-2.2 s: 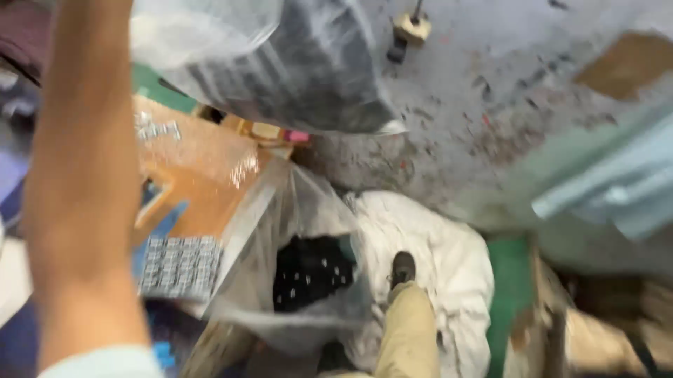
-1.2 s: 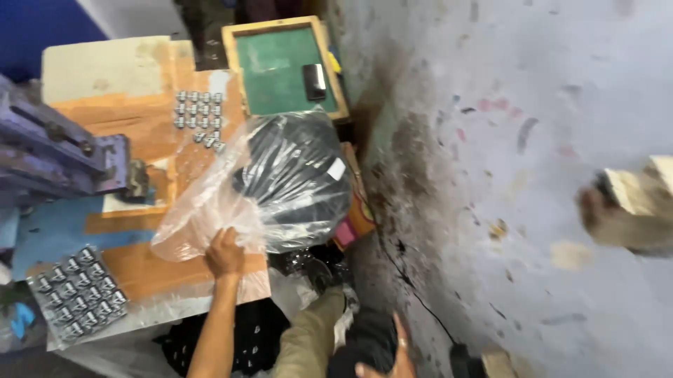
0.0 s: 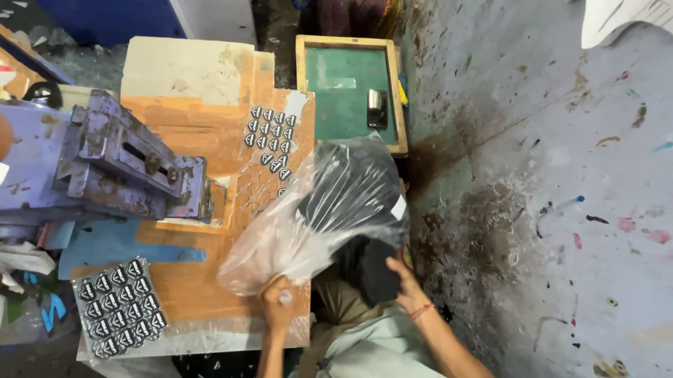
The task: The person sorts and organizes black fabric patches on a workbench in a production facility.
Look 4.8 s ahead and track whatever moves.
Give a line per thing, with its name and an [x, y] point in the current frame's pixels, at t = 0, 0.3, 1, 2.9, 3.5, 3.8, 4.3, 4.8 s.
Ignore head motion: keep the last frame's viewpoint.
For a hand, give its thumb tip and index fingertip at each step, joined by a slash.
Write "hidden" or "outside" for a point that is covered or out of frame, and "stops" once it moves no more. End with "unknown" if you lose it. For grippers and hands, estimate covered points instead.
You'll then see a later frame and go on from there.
clear plastic bag of black fabric patches: [342, 200] [366, 183] [399, 73] [329, 110] [341, 88] stops
thick stack of black fabric patches: [370, 269] [446, 238] outside [336, 51] [314, 66] [287, 95] [276, 135] [265, 264]
left hand: [294, 287]/[290, 291] [421, 209]/[412, 218] outside [387, 130]/[387, 126] [380, 132]/[363, 116] [323, 119]/[250, 127] [306, 140]/[238, 156] [291, 253]/[231, 305]
right hand: [391, 262]/[375, 255] [464, 230]/[443, 214] outside [353, 51]/[331, 20] [334, 75]/[297, 29] [305, 101]/[261, 57] [299, 128]/[249, 108] [300, 217]/[275, 208]

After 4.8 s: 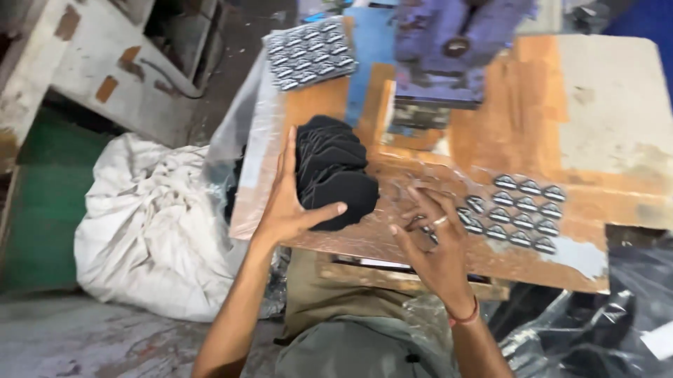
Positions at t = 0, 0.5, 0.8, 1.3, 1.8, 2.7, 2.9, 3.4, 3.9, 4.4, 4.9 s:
thick stack of black fabric patches: [333, 173] [317, 160] [319, 161] [323, 167] [324, 168] [319, 169] [314, 170] [308, 164] [302, 163] [303, 163] [323, 162]
left hand: [344, 209]/[289, 128] [326, 196]/[279, 117] [318, 175]/[277, 121] [321, 184]/[271, 120] [321, 185]/[273, 119] [318, 194]/[265, 123] [313, 197]/[267, 120] [297, 180]/[272, 118] [281, 178]/[271, 119] [284, 177]/[272, 118] [315, 207]/[291, 117]
right hand: [395, 227]/[411, 189] [341, 191]/[354, 179] [367, 236]/[359, 221] [364, 211]/[375, 198] [366, 200]/[368, 181] [351, 209]/[361, 196] [330, 205]/[340, 195] [318, 191]/[324, 177] [307, 192]/[315, 177] [310, 190]/[317, 175] [329, 193]/[341, 182]

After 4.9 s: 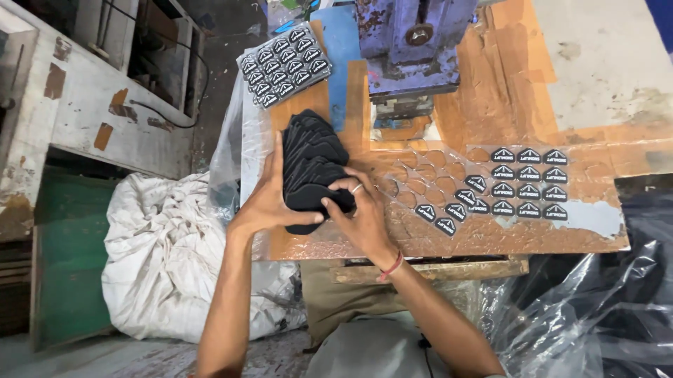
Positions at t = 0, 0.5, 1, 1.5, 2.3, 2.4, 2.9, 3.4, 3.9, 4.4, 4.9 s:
clear plastic bag of black fabric patches: [599, 294] [599, 294] [599, 294] [599, 294] [599, 294] [599, 294] [599, 294] [599, 294] outside [671, 293] outside
thick stack of black fabric patches: [314, 170] [325, 201] [313, 200] [318, 204] [304, 208] [322, 224] [553, 86] [506, 1] [514, 23] stops
left hand: [315, 217]/[274, 132] [325, 250]/[295, 163] [331, 243]/[280, 170] [328, 243]/[285, 166] [322, 241]/[281, 164] [330, 249]/[310, 171] [412, 200]/[400, 137] [378, 203]/[368, 175] [427, 256]/[428, 243] [488, 335]/[526, 330] outside
right hand: [326, 200]/[336, 187] [329, 214]/[341, 152] [319, 203]/[323, 156] [315, 176]/[314, 156] [297, 248]/[295, 163] [324, 268]/[304, 175] [582, 79]/[585, 65] outside/[521, 19] [670, 326]/outside [625, 355]/[607, 350] outside

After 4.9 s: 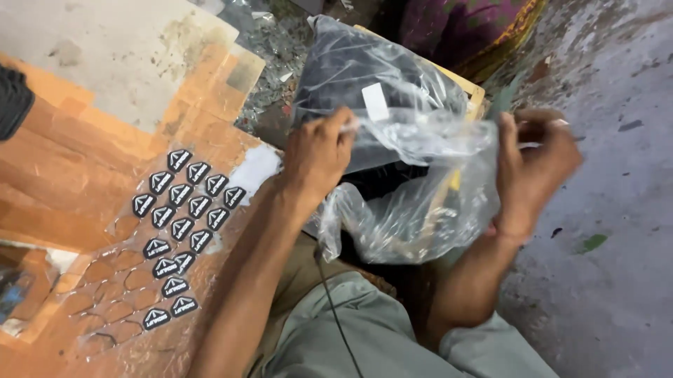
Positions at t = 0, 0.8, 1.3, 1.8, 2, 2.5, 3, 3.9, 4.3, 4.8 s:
clear plastic bag of black fabric patches: [387, 131] [383, 122] [381, 118] [379, 127] [379, 125] [380, 129] [379, 123] [377, 128] [382, 128] [382, 136]
left hand: [355, 130]/[351, 122] [328, 123]/[323, 117] [325, 158]/[322, 143] [341, 206]/[348, 203] [361, 229]/[369, 228] [352, 244]/[363, 238] [346, 241]/[363, 227] [345, 239]/[367, 219] [359, 242]/[383, 225] [340, 128]/[357, 101]
right hand: [502, 117]/[512, 128] [386, 182]/[404, 165] [386, 132]/[400, 100] [382, 148]/[386, 125] [385, 143]/[382, 121] [386, 153]/[378, 124] [367, 159]/[369, 133] [381, 130]/[395, 93] [398, 132]/[407, 105] [387, 213]/[395, 179]

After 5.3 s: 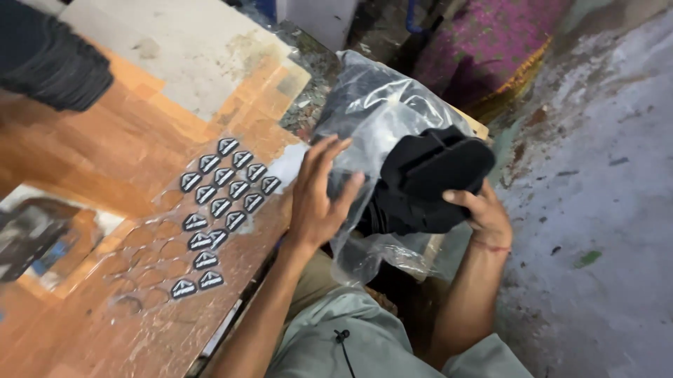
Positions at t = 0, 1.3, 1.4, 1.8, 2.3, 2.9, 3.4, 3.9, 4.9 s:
clear plastic bag of black fabric patches: [384, 131] [340, 216] stops
loose pile of black fabric patches: [426, 181] outside outside outside [6, 363] outside stops
small stack of black fabric patches: hidden hidden hidden outside [68, 371] outside outside outside outside
left hand: [358, 176]/[350, 141] outside outside outside outside outside outside outside outside
right hand: [450, 196]/[453, 162] [144, 348]/[80, 339] [153, 338]/[93, 332] outside [118, 296]/[85, 273] outside/[71, 371] outside [106, 365]/[91, 373] [74, 366]/[59, 366]

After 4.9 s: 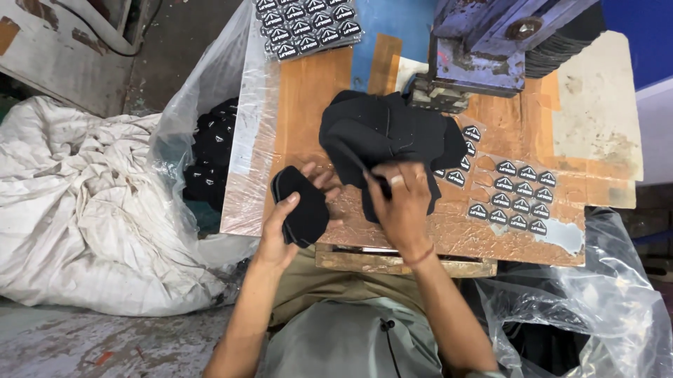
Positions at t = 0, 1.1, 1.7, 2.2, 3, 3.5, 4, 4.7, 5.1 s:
small stack of black fabric patches: [300, 207] [307, 199] [310, 208] [312, 200] [303, 209] [308, 221] [340, 223] [321, 228] [309, 230]
black fabric patch: hidden [412, 183] [392, 187] [387, 187] hidden hidden hidden hidden hidden
black fabric patch: hidden hidden hidden hidden [404, 185] [408, 195] [394, 202] [386, 228] hidden
left hand: [294, 196]/[313, 165] [288, 192]/[331, 165] [298, 199]/[331, 170] [283, 186]/[319, 168] [269, 203]/[320, 174] [293, 224]/[323, 189] [345, 226]/[351, 183] [354, 257]/[330, 195] [316, 248]/[319, 194]
right hand: [370, 176]/[377, 169] [337, 235]/[346, 211] [412, 198]/[410, 181] [408, 209]/[423, 186] [383, 213]/[404, 188] [420, 212]/[434, 192] [396, 227]/[407, 222] [408, 227]/[422, 194] [376, 188]/[385, 160]

